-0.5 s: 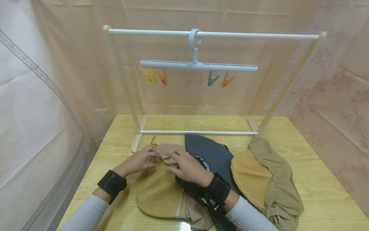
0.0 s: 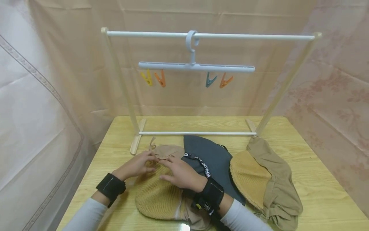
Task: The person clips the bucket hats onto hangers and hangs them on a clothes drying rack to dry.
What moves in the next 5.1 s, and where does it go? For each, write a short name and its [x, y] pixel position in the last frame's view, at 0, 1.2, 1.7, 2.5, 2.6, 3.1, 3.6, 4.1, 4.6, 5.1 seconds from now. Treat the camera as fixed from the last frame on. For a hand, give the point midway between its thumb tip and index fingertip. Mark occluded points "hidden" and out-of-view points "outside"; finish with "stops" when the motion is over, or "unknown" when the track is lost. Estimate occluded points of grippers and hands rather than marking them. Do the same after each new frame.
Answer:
right hand: [159, 169] [155, 196] [159, 199] [159, 198] [159, 198] [159, 199] [159, 198] [158, 194] [157, 189] [158, 185]

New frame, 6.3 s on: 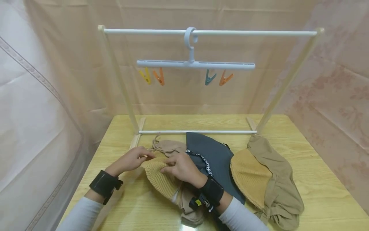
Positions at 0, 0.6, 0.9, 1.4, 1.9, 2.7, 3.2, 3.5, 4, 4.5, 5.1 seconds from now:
tan bucket hat with yellow knit crown: [170, 178] [170, 177] [170, 177] [170, 176] [169, 176] [169, 176] [167, 174] [166, 172] [164, 171] [163, 166] [163, 159]
left hand: [151, 158] [149, 157] [151, 156] [153, 152] [154, 150] [156, 145] [158, 141] [157, 137] [156, 135] [155, 129] [151, 121]
right hand: [162, 167] [163, 164] [163, 163] [164, 161] [163, 160] [163, 159] [163, 158] [162, 155] [161, 153] [161, 148] [161, 141]

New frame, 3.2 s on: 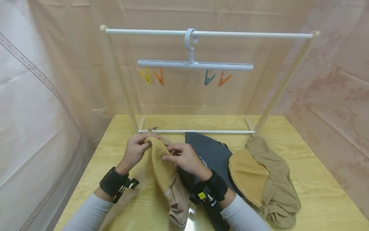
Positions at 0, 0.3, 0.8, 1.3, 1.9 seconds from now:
tan bucket hat with yellow knit crown: [167, 172] [165, 170] [164, 169] [163, 163] [163, 157]
left hand: [157, 139] [157, 136] [156, 134] [155, 128] [152, 119]
right hand: [162, 156] [162, 153] [161, 151] [160, 146] [161, 140]

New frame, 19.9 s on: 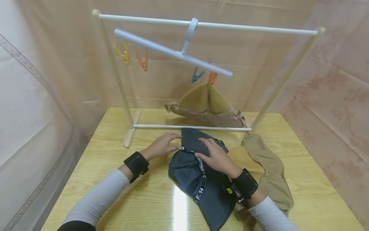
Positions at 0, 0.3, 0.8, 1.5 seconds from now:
left hand: [181, 142] [181, 144] [183, 147] [185, 153]
right hand: [197, 147] [194, 151] [193, 157] [191, 166]

